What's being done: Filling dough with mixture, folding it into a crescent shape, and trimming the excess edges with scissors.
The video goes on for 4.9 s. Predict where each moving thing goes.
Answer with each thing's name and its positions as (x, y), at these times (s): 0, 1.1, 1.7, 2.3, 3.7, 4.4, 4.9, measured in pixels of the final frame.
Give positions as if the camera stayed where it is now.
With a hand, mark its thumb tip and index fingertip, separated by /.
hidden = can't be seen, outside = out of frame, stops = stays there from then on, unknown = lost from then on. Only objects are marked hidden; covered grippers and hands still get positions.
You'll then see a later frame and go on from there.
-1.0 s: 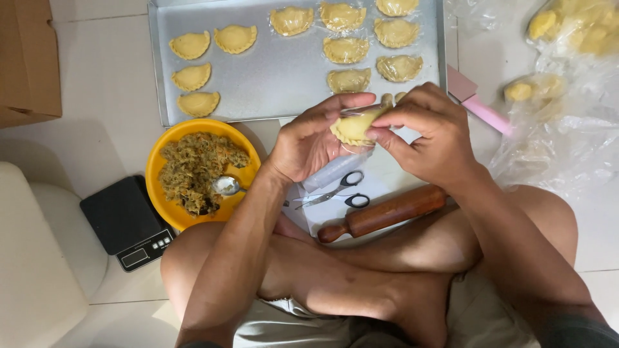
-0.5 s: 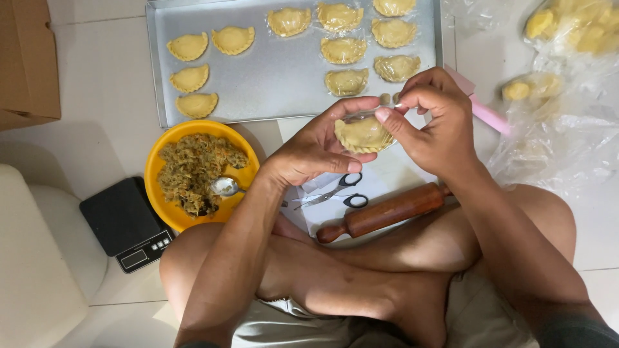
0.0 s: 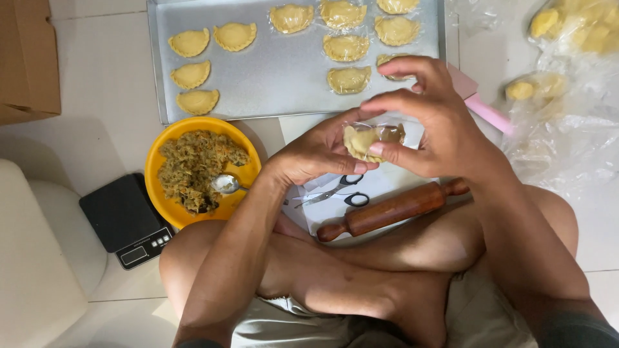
crescent pastry in clear plastic wrap: (370, 141) (375, 153) (378, 148) (382, 142) (381, 114) (380, 141) (372, 146)
left hand: (367, 170)/(388, 116) (372, 180)/(381, 98) (376, 165)/(390, 141) (359, 126)/(388, 126) (366, 121)/(355, 65) (374, 148)/(386, 116) (366, 123)/(375, 93)
right hand: (373, 146)/(365, 110) (372, 138)/(381, 138) (375, 121)/(384, 123) (409, 140)/(398, 104) (381, 135)/(387, 81) (395, 122)/(401, 84) (384, 122)/(386, 118)

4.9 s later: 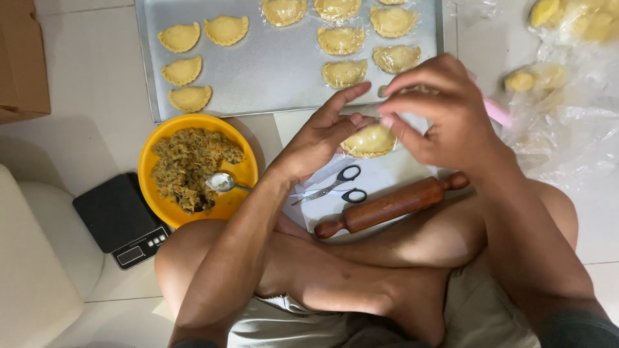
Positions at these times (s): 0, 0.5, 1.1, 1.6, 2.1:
crescent pastry in clear plastic wrap: (368, 140) (374, 127) (366, 116) (365, 114) (364, 107)
left hand: (361, 118)/(370, 86) (360, 138)/(346, 68) (357, 131)/(348, 73) (357, 136)/(345, 67) (349, 110)/(355, 89)
right hand: (380, 116)/(381, 111) (369, 152)/(382, 126) (381, 147)/(362, 100) (375, 142)/(360, 101) (369, 124)/(364, 94)

